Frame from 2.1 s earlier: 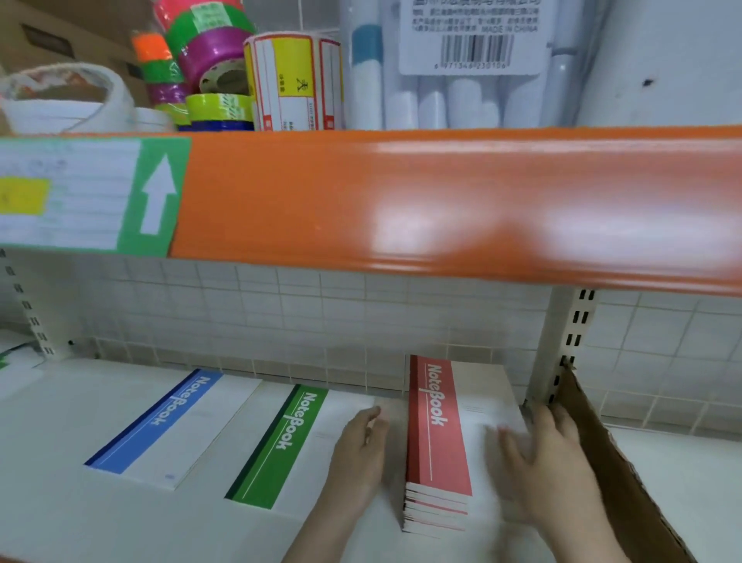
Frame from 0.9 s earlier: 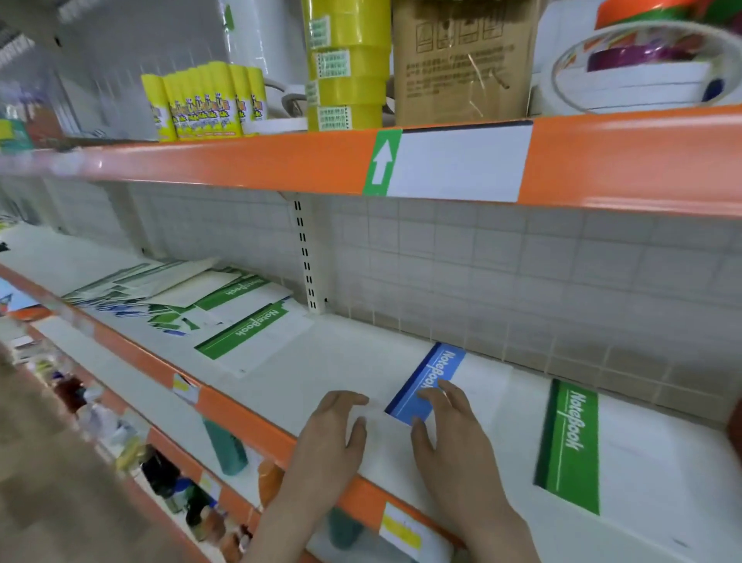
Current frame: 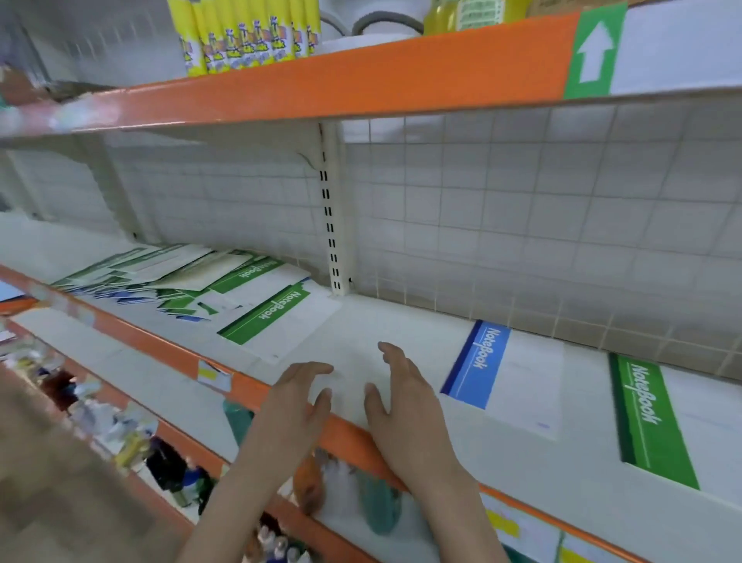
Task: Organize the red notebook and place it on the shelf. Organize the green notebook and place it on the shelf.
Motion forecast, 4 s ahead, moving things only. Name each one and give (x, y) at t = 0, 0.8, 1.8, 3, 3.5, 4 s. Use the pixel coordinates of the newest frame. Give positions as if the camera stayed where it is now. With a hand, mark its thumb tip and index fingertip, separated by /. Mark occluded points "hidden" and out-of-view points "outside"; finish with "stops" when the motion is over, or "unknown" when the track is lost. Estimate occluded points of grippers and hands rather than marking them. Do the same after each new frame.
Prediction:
left hand: (329, 384)/(338, 360) (92, 427)/(93, 405) (76, 328)/(80, 312) (162, 258)/(156, 251) (163, 249)/(168, 243) (155, 250)/(160, 244)
right hand: (368, 376)/(377, 331) (142, 399)/(145, 373) (81, 317)/(80, 305) (164, 254)/(183, 247) (122, 249)/(156, 234) (139, 244)/(144, 221)

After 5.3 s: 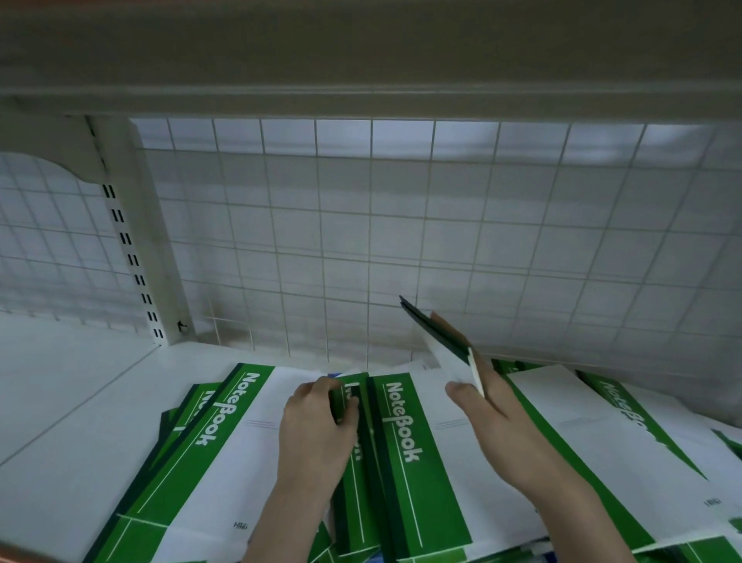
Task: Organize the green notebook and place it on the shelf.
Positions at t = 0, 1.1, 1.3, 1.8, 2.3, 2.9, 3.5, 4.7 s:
green and white notebook stack: (446, 354) (300, 382) (290, 383) (320, 369) (318, 376) (347, 376) (384, 411) (398, 338)
left hand: (352, 389)/(343, 374) (251, 371)/(244, 354) (249, 377)/(239, 366) (315, 369)/(295, 350) (301, 380)/(271, 354) (335, 384)/(326, 363) (371, 404)/(363, 376) (365, 365)/(360, 340)

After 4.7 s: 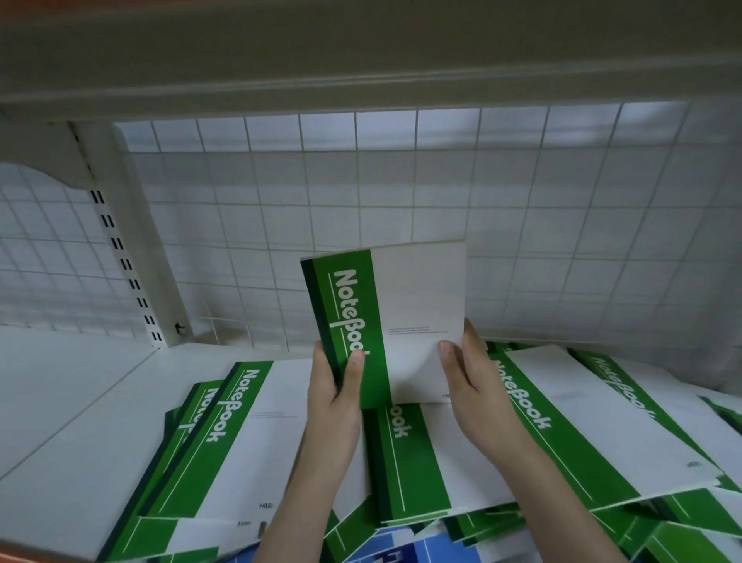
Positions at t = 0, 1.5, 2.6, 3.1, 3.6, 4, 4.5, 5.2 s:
green and white notebook stack: (392, 325) hidden hidden hidden outside outside outside outside

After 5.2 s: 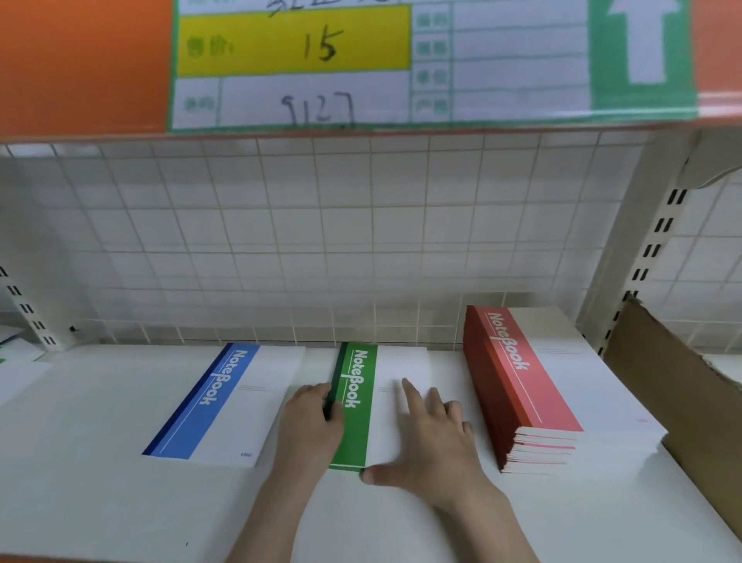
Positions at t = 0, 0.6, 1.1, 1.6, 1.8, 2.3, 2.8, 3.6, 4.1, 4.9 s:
green and white notebook stack: (379, 406) (381, 404) (392, 370) stops
left hand: (332, 394)/(337, 382) (333, 395)/(339, 382) (297, 376)/(297, 356) outside outside outside outside outside outside outside
right hand: (362, 476)/(404, 373) (361, 451)/(410, 372) (350, 379)/(372, 340) (1, 460)/(38, 386) outside outside outside outside outside outside

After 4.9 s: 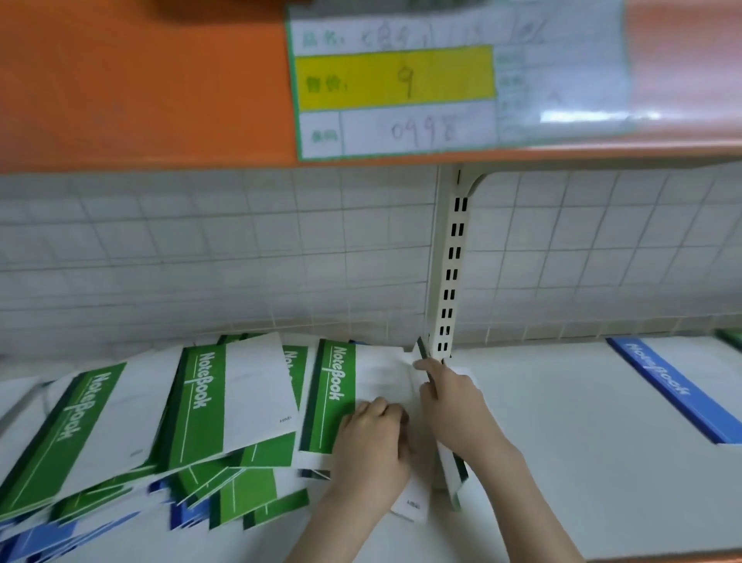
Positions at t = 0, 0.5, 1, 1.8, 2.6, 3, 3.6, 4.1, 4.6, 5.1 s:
green and white notebook stack: (441, 418) (439, 422) (426, 412) (441, 414) (409, 412) (415, 416) (406, 416) (395, 408) (415, 379) (405, 361)
left hand: (401, 425)/(414, 412) (382, 410)/(343, 363) (422, 414)/(440, 411) (417, 422)/(353, 380) (399, 365)/(412, 353) (391, 400)/(414, 377) (397, 395)/(399, 377) (400, 359)/(407, 358) (391, 377)/(381, 338) (373, 351)/(368, 335)
right hand: (431, 379)/(414, 353) (420, 377)/(421, 366) (403, 370)/(416, 381) (440, 381)/(420, 355) (420, 374)/(405, 333) (406, 398)/(415, 327) (410, 400)/(418, 349) (387, 383)/(389, 347) (443, 366)/(465, 334) (442, 365)/(432, 363)

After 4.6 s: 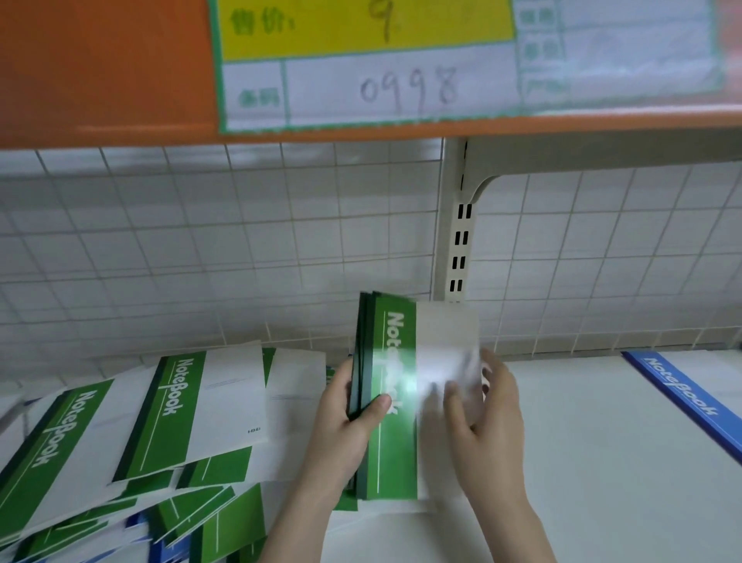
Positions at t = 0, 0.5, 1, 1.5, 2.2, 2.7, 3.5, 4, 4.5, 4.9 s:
green and white notebook stack: (417, 398) (407, 379) (409, 381) (409, 378) (567, 468) outside hidden outside outside outside
left hand: (391, 396)/(380, 354) (370, 371)/(365, 353) (395, 380)/(383, 368) (396, 386)/(378, 367) (488, 407)/(513, 437) outside unknown
right hand: (447, 385)/(471, 350) (446, 385)/(435, 383) (447, 402)/(425, 380) (443, 390)/(426, 367) (644, 466)/(645, 511) outside unknown

